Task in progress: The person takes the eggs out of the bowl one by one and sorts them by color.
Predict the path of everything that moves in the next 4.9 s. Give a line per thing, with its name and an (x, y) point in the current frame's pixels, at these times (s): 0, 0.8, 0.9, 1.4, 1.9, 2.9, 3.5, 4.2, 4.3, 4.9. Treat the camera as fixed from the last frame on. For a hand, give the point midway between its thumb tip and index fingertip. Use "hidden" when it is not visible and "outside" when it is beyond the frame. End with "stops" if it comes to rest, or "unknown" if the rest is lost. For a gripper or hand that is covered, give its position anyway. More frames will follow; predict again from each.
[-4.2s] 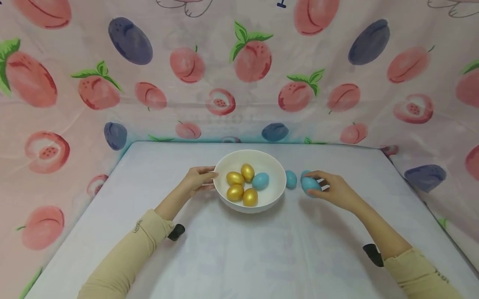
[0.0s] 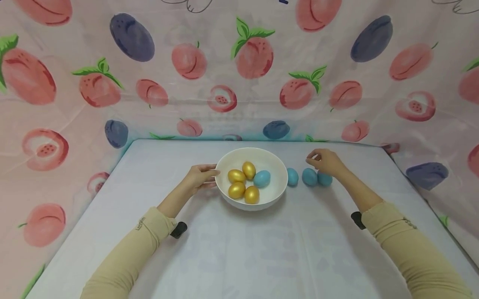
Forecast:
right hand: (308, 160) (280, 159) (277, 161) (266, 163) (258, 174) (260, 183) (262, 182) (265, 180) stops

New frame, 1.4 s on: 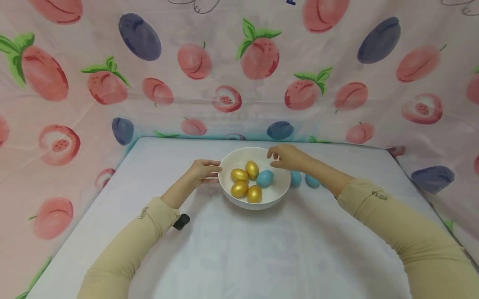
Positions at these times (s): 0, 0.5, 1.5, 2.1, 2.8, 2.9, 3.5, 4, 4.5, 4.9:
blue egg: (265, 179) (265, 179) (263, 180) (266, 181) (269, 177) (271, 176) (273, 177) (280, 177) (292, 176) (303, 176)
right hand: (270, 163) (261, 174) (263, 183) (266, 182) (268, 180) (270, 180) (270, 182) (276, 180) (289, 178) (301, 178)

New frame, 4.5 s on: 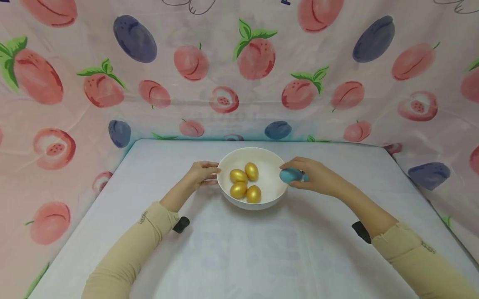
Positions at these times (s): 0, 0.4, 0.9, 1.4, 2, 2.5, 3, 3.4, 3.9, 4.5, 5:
blue egg: (290, 175) (301, 175) (319, 173) (332, 168) (341, 169) (344, 175) (343, 179) stops
right hand: (287, 178) (299, 177) (316, 174) (329, 166) (338, 165) (340, 170) (340, 174) (340, 173) (342, 171) (344, 172) (342, 166)

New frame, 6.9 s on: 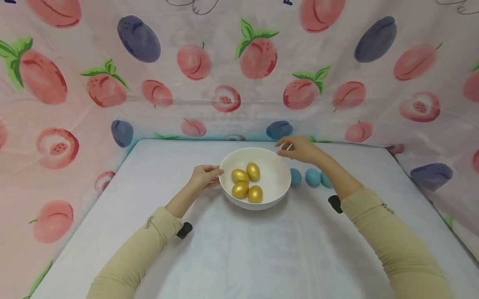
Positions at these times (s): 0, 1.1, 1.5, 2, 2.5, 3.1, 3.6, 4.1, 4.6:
gold egg: (253, 171) (253, 171) (253, 171) (255, 174) (258, 171) (259, 166) (260, 165) (264, 167) (267, 171)
right hand: (278, 151) (251, 154) (250, 162) (251, 171) (252, 169) (254, 165) (255, 163) (259, 164) (263, 167)

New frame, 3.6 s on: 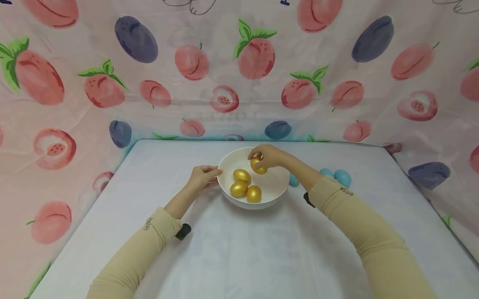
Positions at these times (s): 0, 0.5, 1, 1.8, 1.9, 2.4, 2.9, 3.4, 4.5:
gold egg: (258, 165) (262, 167) (265, 171) (285, 180) (288, 180) (299, 186) (301, 190) (298, 194) (298, 193)
right hand: (254, 164) (257, 164) (261, 167) (282, 174) (284, 174) (297, 179) (298, 185) (294, 189) (294, 188)

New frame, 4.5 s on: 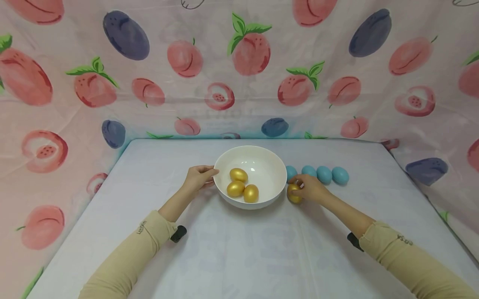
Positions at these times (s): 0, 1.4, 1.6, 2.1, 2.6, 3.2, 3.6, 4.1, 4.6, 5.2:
right hand: (291, 187) (294, 178) (293, 174) (281, 169) (263, 169) (249, 166) (240, 170) (235, 174) (235, 174) (241, 172)

